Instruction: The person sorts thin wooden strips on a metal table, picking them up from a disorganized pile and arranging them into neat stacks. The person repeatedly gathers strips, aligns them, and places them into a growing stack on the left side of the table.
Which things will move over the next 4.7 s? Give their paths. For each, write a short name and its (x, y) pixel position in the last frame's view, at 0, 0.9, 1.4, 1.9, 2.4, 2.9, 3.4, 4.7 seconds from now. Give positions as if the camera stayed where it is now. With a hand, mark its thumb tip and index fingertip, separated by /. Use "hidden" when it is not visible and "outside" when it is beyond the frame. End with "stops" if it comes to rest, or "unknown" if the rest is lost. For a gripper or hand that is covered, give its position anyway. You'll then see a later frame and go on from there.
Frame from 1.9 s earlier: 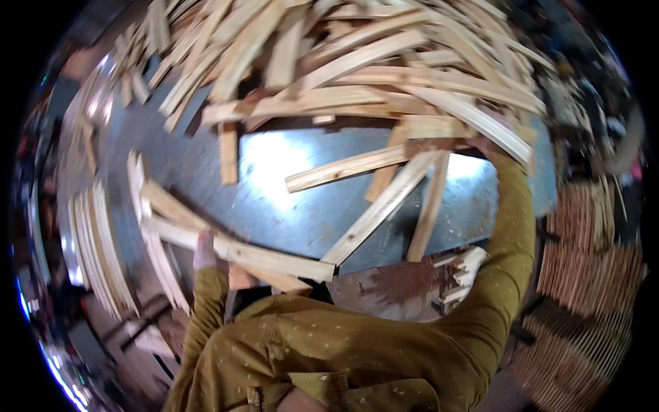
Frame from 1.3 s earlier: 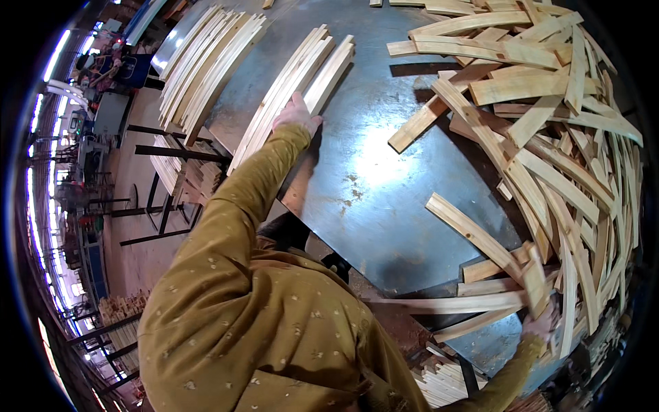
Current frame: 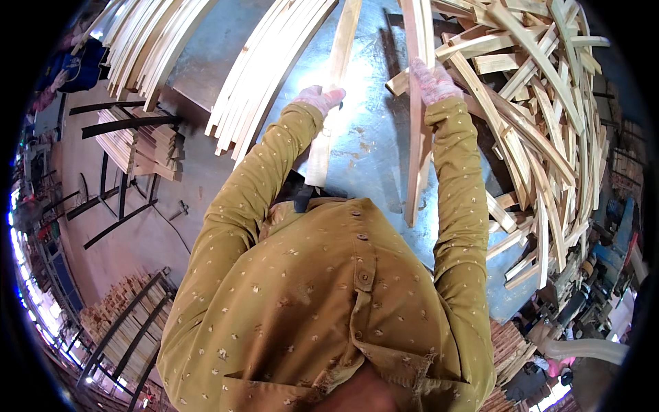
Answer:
curved wooden strip: (335, 88) (323, 81) (328, 95) (315, 83) (291, 64) hidden hidden hidden
curved wooden strip: (419, 98) (368, 117) (368, 117) (368, 117) (363, 90) (362, 87) outside hidden
curved wooden strip: hidden (489, 257) (485, 147) (354, 99) (375, 95) (384, 94) (385, 104) hidden
curved wooden strip: hidden hidden (444, 153) (444, 153) (444, 153) (444, 153) (444, 153) (413, 104)
left hand: (341, 93)/(317, 92) (340, 81)/(318, 71) (324, 103)/(327, 106) (327, 98)/(309, 93) (286, 100)/(272, 72) (352, 147)/(352, 142) (320, 14)/(321, 3) (347, 48)/(345, 52)
right hand: (404, 63)/(407, 65) (418, 268)/(422, 253) (478, 186)/(499, 175) (359, 145)/(344, 131) (365, 180)/(395, 152) (384, 120)/(371, 121) (380, 158)/(366, 161) (420, 145)/(414, 134)

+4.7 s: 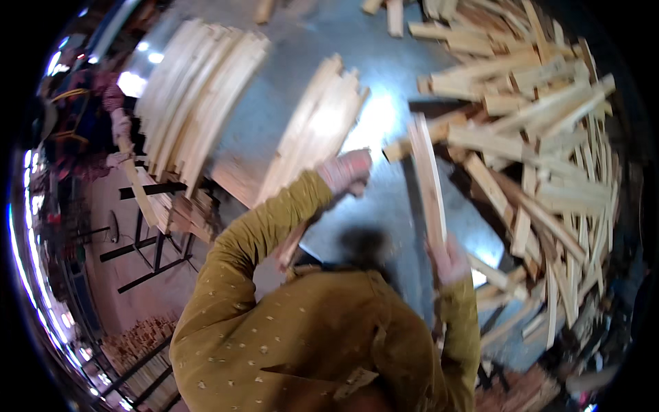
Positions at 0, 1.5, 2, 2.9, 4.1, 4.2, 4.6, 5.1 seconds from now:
curved wooden strip: hidden (477, 241) (470, 184) (390, 186) hidden hidden hidden hidden
curved wooden strip: hidden hidden hidden hidden outside (379, 1) (433, 58) (333, 174)
left hand: (372, 165)/(370, 163) (337, 202)/(374, 216) (351, 228)/(333, 220) (381, 143)/(374, 126) (325, 204)/(323, 179) (316, 201)/(314, 173) (310, 212)/(301, 170) (291, 191)/(272, 157)
right hand: (438, 246)/(433, 234) (459, 245)/(465, 223) (458, 193)/(472, 169) (391, 185)/(396, 176) (384, 33)/(395, 11) (399, 47)/(411, 22) (428, 103)/(450, 84) (311, 239)/(322, 212)

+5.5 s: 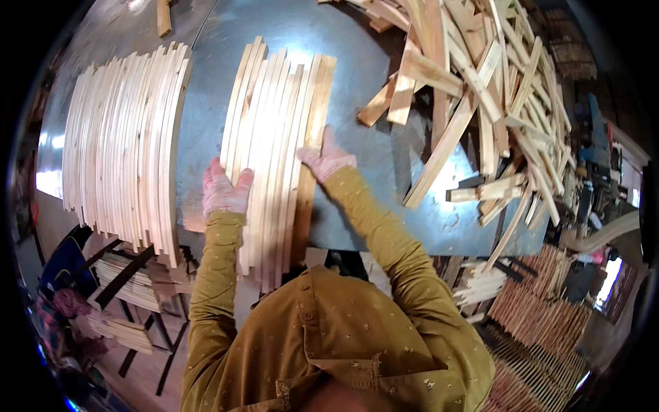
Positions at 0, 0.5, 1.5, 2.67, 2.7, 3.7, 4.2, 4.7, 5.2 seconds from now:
stack of aligned wooden strips: (270, 160) (260, 161) (257, 158) (246, 155) (247, 157) (186, 153) (132, 153) stops
curved wooden strip: hidden hidden hidden hidden hidden hidden (102, 153) (115, 160) (81, 197)
curved wooden strip: hidden hidden hidden hidden hidden hidden hidden (109, 148) (79, 164)
left hand: (248, 173)/(215, 159) (292, 204)/(249, 160) (253, 120)/(233, 96) (226, 168)/(213, 160) (226, 168)/(213, 162) (102, 169)/(103, 172) (105, 170)/(102, 164) (113, 187)/(113, 175) (75, 198)/(83, 188)
right hand: (301, 149)/(329, 131) (330, 140)/(335, 125) (297, 108)/(315, 90) (276, 171)/(299, 136) (276, 171)/(298, 136) (213, 177)/(235, 138) (152, 174)/(182, 132) (163, 152)/(177, 119) (79, 188)/(84, 168)

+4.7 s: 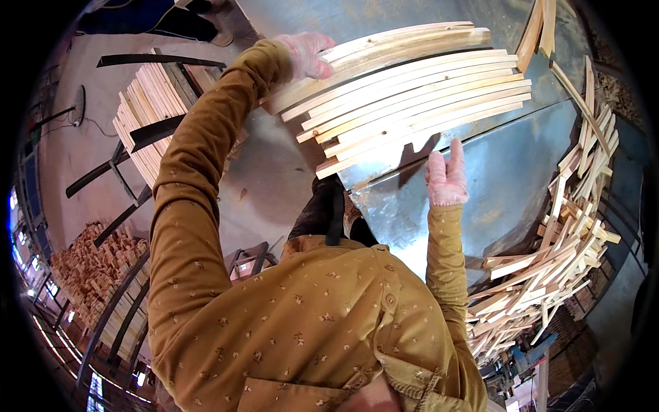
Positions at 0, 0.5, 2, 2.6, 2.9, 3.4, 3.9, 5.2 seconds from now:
stack of aligned wooden strips: (407, 101) (407, 101) (407, 101) (407, 101) (407, 101) (407, 101) (407, 101) outside
curved wooden strip: (366, 57) (312, 43) (248, 103) (165, 179) (179, 193) (142, 138) hidden hidden
curved wooden strip: (376, 39) (422, 70) (278, 95) (183, 181) (182, 187) (143, 136) hidden hidden
curved wooden strip: hidden hidden (422, 146) (423, 4) (186, 179) (145, 133) hidden hidden
left hand: (332, 74)/(333, 52) (314, 37)/(317, 30) (288, 170)/(302, 133) (199, 176)/(190, 159) (247, 211)/(216, 196) (158, 145)/(147, 152) (135, 132)/(130, 131) outside
right hand: (429, 157)/(454, 144) (395, 97)/(396, 59) (510, 68)/(521, 60) (475, 173)/(479, 162) (277, 258)/(275, 205) (244, 225)/(240, 197) (407, 180)/(424, 180) (410, 202)/(422, 193)

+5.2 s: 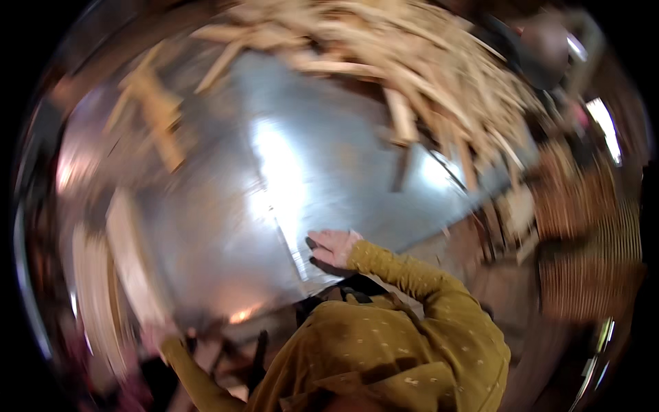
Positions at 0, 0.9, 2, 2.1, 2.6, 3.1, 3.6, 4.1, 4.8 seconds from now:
stack of aligned wooden strips: (137, 263) (155, 263) stops
curved wooden strip: hidden (433, 162) (464, 89) (400, 98) (285, 203) (277, 197) stops
knotted wooden strip: hidden hidden (449, 148) (449, 148) (324, 191) (342, 201) (342, 201) (357, 171) (324, 167)
curved wooden strip: hidden hidden hidden hidden (396, 158) (362, 151) (304, 172) (298, 128) (309, 166)
curved wooden strip: hidden hidden hidden hidden hidden (441, 155) (441, 155) (441, 155) (414, 136)
left hand: (163, 315)/(139, 314) (407, 155)/(402, 156) (453, 144)/(436, 140) (398, 160)/(383, 166) (304, 240)/(296, 237) (325, 236)/(286, 235) (349, 208)/(335, 201) (369, 164)/(344, 160) (370, 179)/(332, 173)
right hand: (318, 253)/(316, 235) (485, 167)/(482, 159) (440, 138)/(426, 122) (413, 135)/(407, 114) (355, 242)/(344, 208) (401, 173)/(397, 154) (372, 165)/(364, 149) (346, 167)/(337, 151) (406, 120)/(396, 121)

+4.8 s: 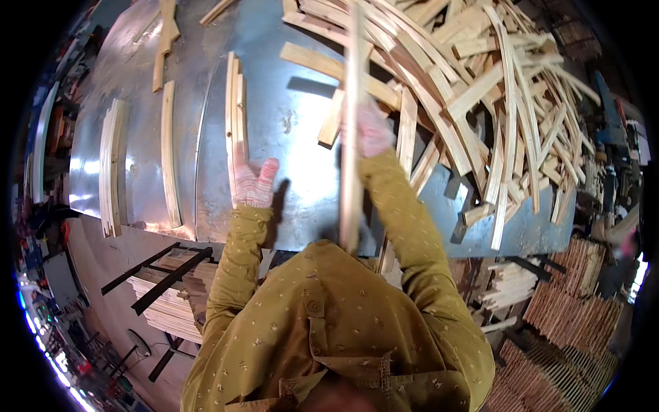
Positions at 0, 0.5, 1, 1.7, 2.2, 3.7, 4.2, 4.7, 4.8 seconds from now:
curved wooden strip: (169, 154) (169, 154) (169, 154) (169, 154) (158, 175) (150, 332) hidden hidden hidden
knotted wooden strip: (239, 134) (235, 164) (235, 164) (235, 164) (235, 164) (235, 164) (235, 164) (235, 164) (230, 150)
curved wooden strip: (232, 129) (228, 152) (228, 152) (228, 152) (228, 152) (228, 152) (228, 152) (228, 152) (227, 139)
curved wooden strip: (352, 129) (222, 151) (274, 97) (190, 200) (204, 181) (157, 325) hidden hidden hidden
curved wooden strip: (340, 103) (348, 104) (355, 172) (195, 196) (213, 177) (154, 325) hidden hidden hidden
curved wooden strip: hidden hidden (435, 208) (395, 135) (215, 189) (160, 319) hidden hidden hidden
left hand: (276, 162)/(247, 143) (233, 161)/(236, 142) (260, 208)/(262, 118) (204, 204)/(186, 186) (182, 186)/(170, 180) (168, 324)/(167, 336) (175, 289)/(165, 300) (249, 218)/(212, 196) (258, 209)/(225, 186)
right hand: (357, 105)/(344, 103) (332, 148)/(347, 131) (458, 116)/(449, 106) (387, 198)/(389, 170) (186, 181)/(217, 158) (174, 236)/(172, 215) (196, 260)/(189, 239) (355, 111)/(379, 83) (406, 108)/(426, 90)

